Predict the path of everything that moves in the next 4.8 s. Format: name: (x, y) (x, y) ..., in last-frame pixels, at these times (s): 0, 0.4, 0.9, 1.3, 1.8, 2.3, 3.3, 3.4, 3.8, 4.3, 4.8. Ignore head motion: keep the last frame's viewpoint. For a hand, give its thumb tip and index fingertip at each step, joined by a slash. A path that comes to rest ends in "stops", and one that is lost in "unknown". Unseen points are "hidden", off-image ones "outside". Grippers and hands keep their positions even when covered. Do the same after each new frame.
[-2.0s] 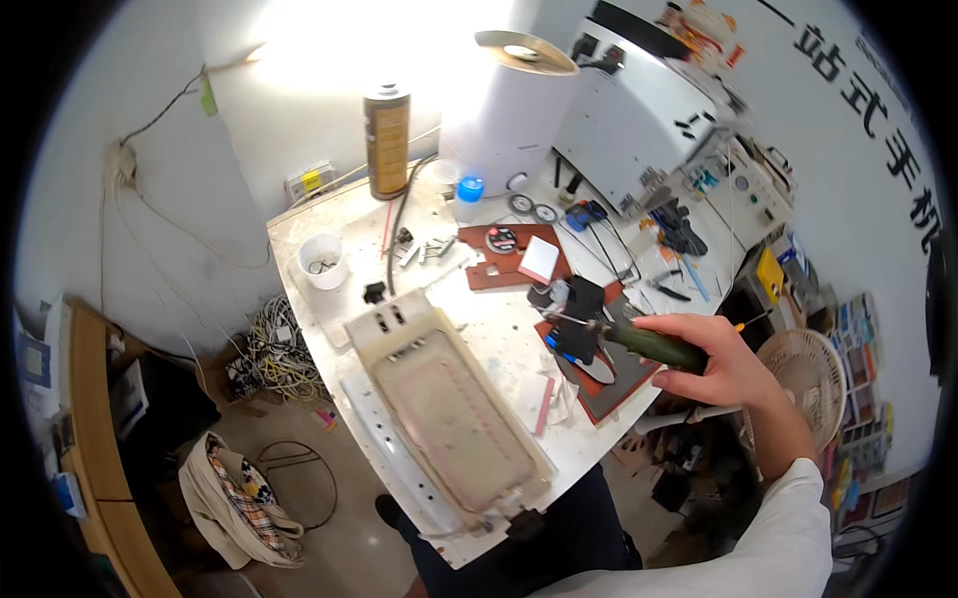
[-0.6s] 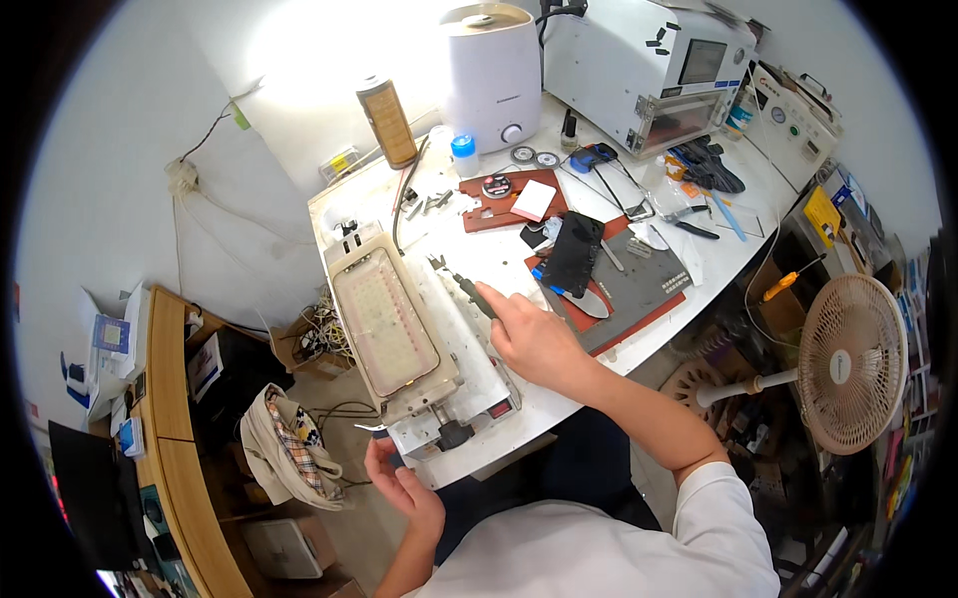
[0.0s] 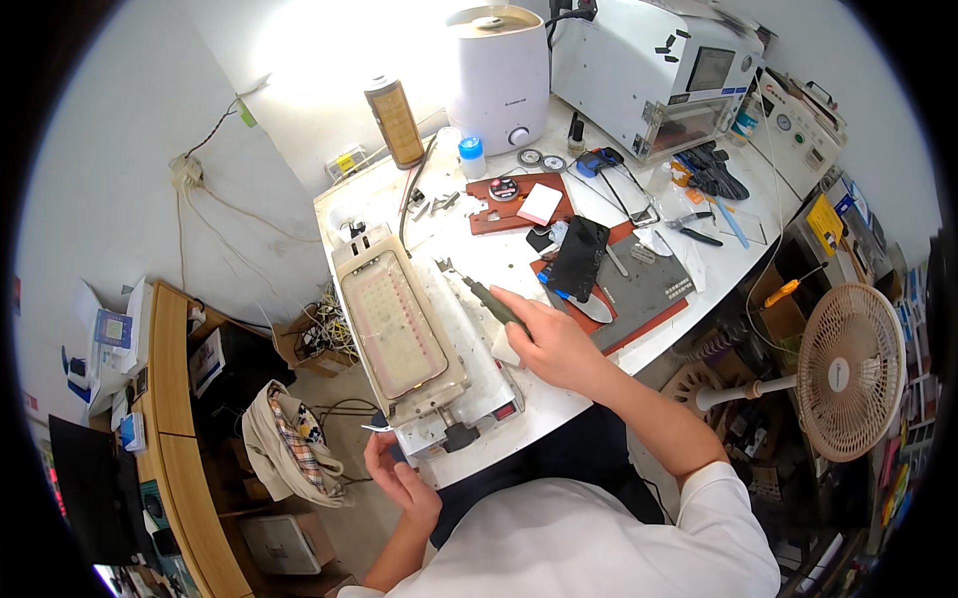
green handheld rotary tool: (493, 303) (557, 324) (510, 231) (504, 222) (518, 221) (508, 221) (505, 235) (504, 236) (509, 244) (510, 251) (515, 257)
left hand: (400, 465)/(371, 434) (389, 472)/(358, 441) (349, 420)/(371, 337) (360, 420)/(401, 338) (323, 423)/(363, 345) (359, 427)/(393, 342) (358, 426)/(396, 341) (359, 427)/(394, 342) (361, 425)/(394, 342) (357, 417)/(394, 342) (378, 391)/(384, 340)
right hand: (513, 329)/(498, 290) (563, 350)/(554, 308) (554, 248)/(505, 206) (544, 230)/(493, 195) (544, 263)/(507, 208) (547, 228)/(501, 197) (545, 240)/(501, 211) (544, 240)/(500, 212) (547, 244)/(505, 219) (547, 253)/(504, 228) (552, 259)/(508, 235)

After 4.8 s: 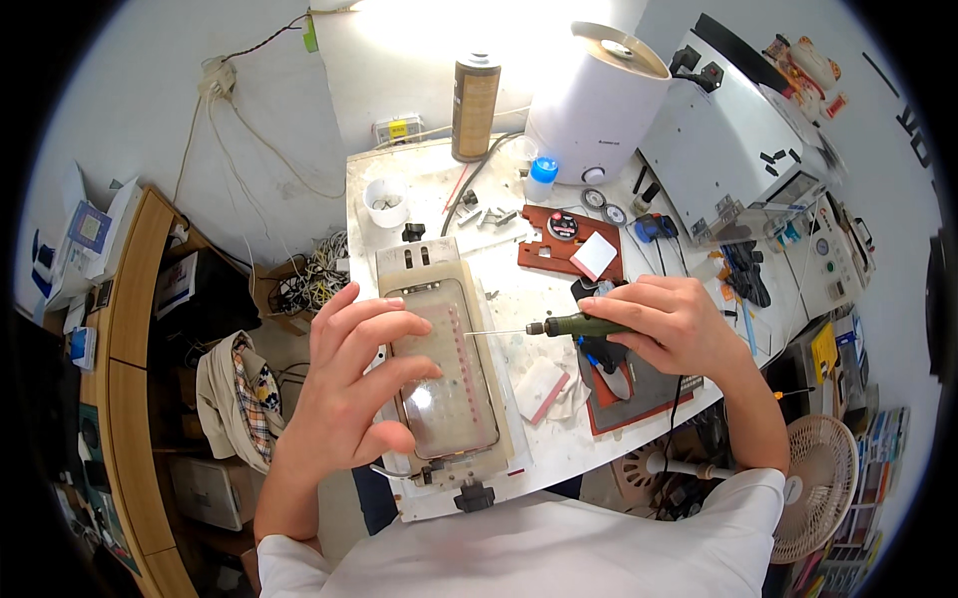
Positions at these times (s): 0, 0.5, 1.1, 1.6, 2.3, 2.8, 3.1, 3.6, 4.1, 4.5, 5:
green handheld rotary tool: (581, 324) (584, 331) (590, 349) (579, 392) (574, 291) (561, 298) (560, 301) (560, 305) (467, 275) (459, 279) (456, 277)
left hand: (432, 462)/(421, 376) (438, 386)/(424, 369) (450, 386)/(438, 363) (379, 388)/(388, 391) (381, 193)/(384, 185) (394, 451)/(425, 360) (393, 459)/(423, 368) (390, 457)/(424, 367) (395, 452)/(430, 361) (396, 458)/(434, 364) (406, 457)/(437, 362)
right hand: (612, 336)/(586, 303) (616, 346)/(596, 309) (618, 362)/(596, 322) (624, 407)/(591, 351) (600, 312)/(583, 269) (591, 316)/(572, 276) (589, 319)/(570, 279) (587, 323)/(570, 282) (484, 307)/(500, 288) (477, 312)/(495, 295) (481, 312)/(503, 293)

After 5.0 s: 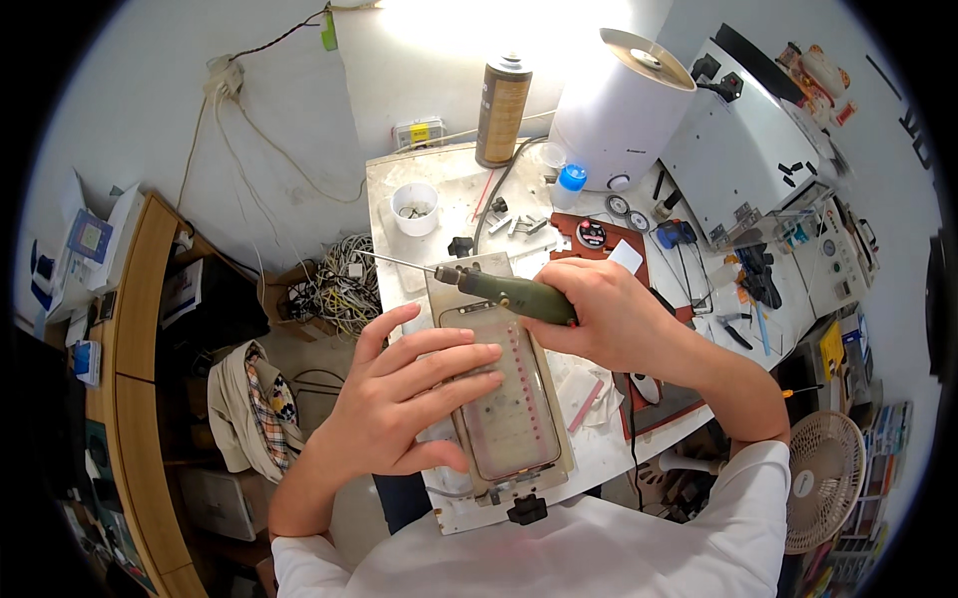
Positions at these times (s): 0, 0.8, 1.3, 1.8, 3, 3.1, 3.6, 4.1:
green handheld rotary tool: (503, 292) (638, 291) (690, 327) (718, 352) (655, 369) (655, 370) (659, 397) (661, 421)
left hand: (478, 481)/(491, 379) (513, 437)/(488, 371) (592, 376)/(574, 363) (498, 399)/(498, 393) (522, 520)/(513, 416) (523, 520)/(513, 416) (534, 507)/(512, 416) (549, 471)/(506, 408)
right hand: (529, 326)/(551, 308) (661, 332)/(640, 280) (697, 347)/(687, 309) (716, 379)/(712, 329) (683, 385)/(663, 351) (683, 385)/(665, 353) (686, 398)/(666, 381) (688, 429)/(672, 406)

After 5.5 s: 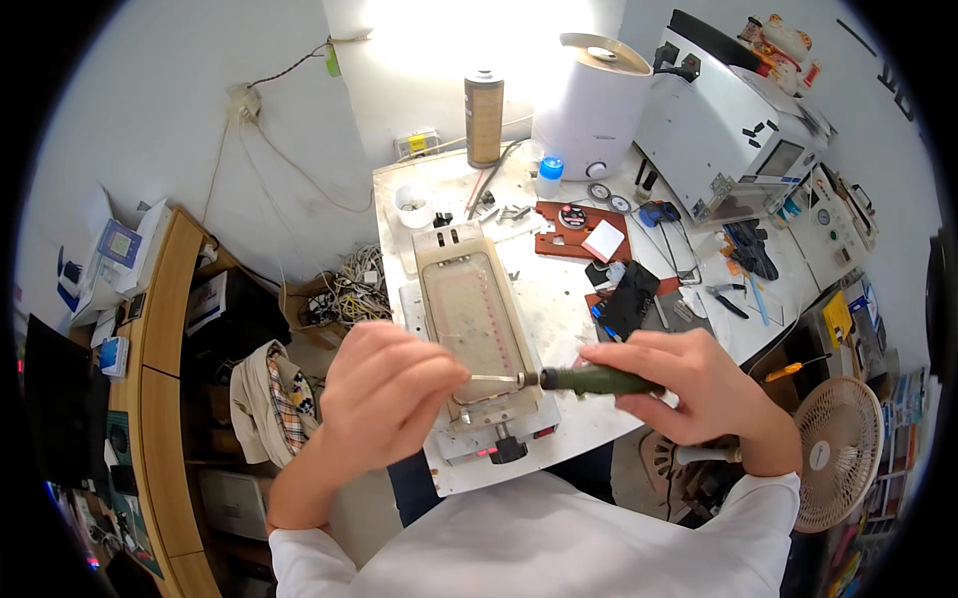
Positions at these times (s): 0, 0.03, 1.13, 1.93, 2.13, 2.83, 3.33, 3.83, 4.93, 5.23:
green handheld rotary tool: (587, 380) (586, 387) (591, 286) (584, 298) (583, 308) (593, 337) (598, 346) (604, 358) (594, 395) (679, 334)
left hand: (454, 379)/(455, 373) (439, 371)/(437, 366) (405, 194)/(411, 186) (430, 406)/(452, 349) (428, 405)/(451, 349) (446, 379)/(446, 342) (458, 372)/(445, 336) (464, 366)/(444, 333) (467, 382)/(469, 374) (311, 265)/(314, 268)
right hand: (627, 404)/(587, 351) (629, 408)/(588, 355) (627, 303)/(598, 263) (624, 322)/(591, 276) (625, 329)/(590, 286) (639, 356)/(604, 317) (641, 363)/(608, 325) (643, 374)/(613, 335) (630, 427)/(594, 369) (694, 385)/(669, 326)

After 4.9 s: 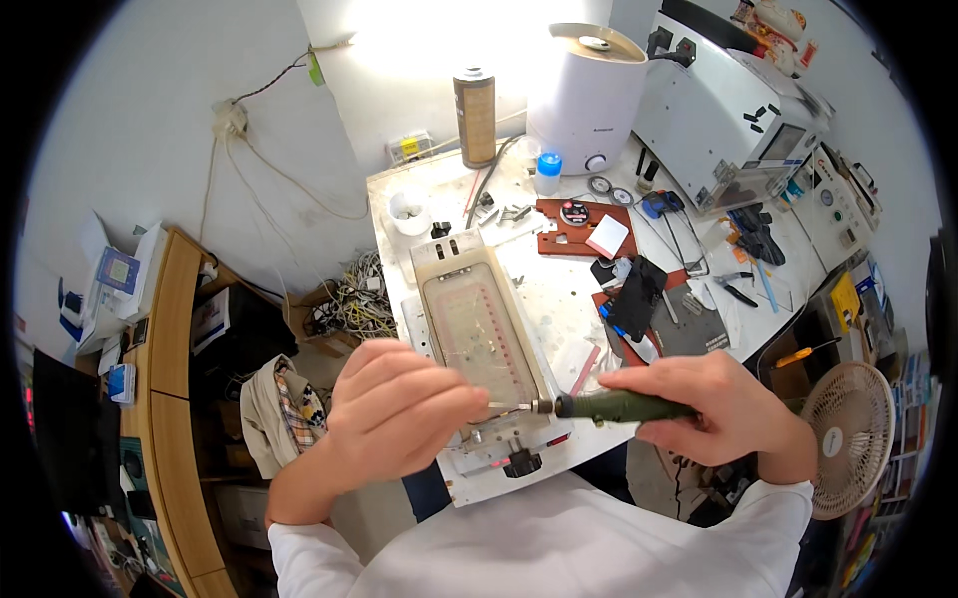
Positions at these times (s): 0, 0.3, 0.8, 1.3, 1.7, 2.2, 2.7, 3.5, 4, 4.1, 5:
green handheld rotary tool: (606, 407) (691, 339) (626, 335) (616, 359) (619, 382) (618, 370) (589, 414) (640, 321) (616, 345) (615, 344) (632, 390)
left hand: (476, 401)/(477, 395) (307, 290)/(310, 293) (405, 199)/(408, 195) (399, 208)/(406, 197) (455, 386)/(465, 351) (483, 391)/(466, 363) (468, 408)/(465, 390) (400, 205)/(397, 200) (394, 197)/(400, 187) (388, 200)/(395, 188) (457, 452)/(478, 388)
right hand: (644, 435)/(605, 380) (707, 391)/(681, 331) (660, 366)/(637, 312) (659, 376)/(629, 337) (663, 391)/(632, 354) (658, 386)/(630, 343) (628, 445)/(595, 380) (666, 361)/(649, 304) (655, 371)/(629, 318) (655, 369)/(628, 318) (678, 392)/(642, 364)

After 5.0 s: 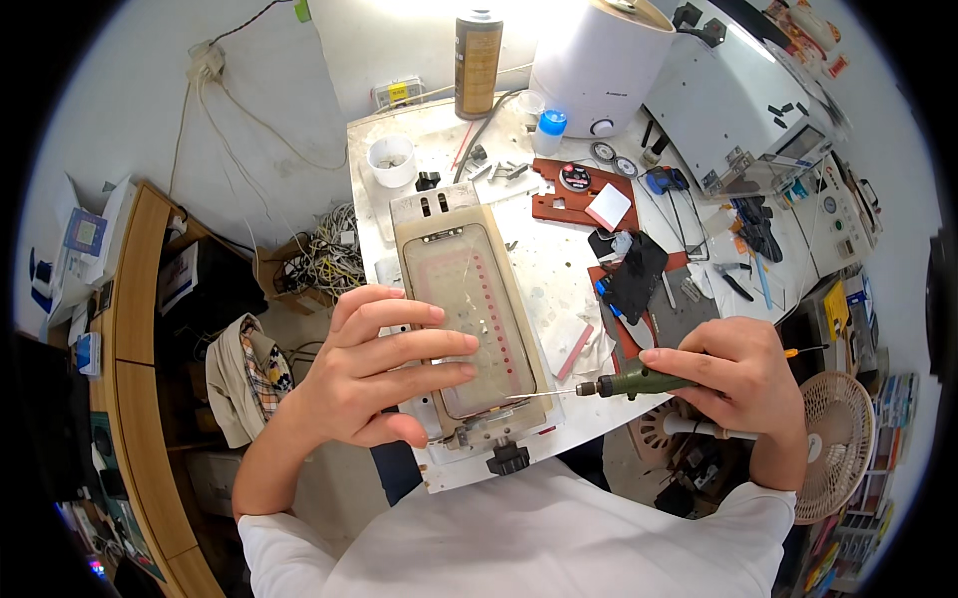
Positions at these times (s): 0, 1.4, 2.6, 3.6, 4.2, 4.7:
green handheld rotary tool: (632, 383) (621, 363) (620, 357) (625, 363) (617, 375) (620, 359)
left hand: (438, 455)/(461, 372) (437, 400)/(471, 321) (473, 337)/(494, 299) (441, 423)/(399, 387) (457, 436)/(410, 403) (456, 402)/(444, 377)
right hand: (680, 389)/(648, 356) (663, 379)/(639, 337) (662, 382)/(641, 332) (666, 381)/(645, 337) (664, 384)/(636, 344) (664, 379)/(640, 331)

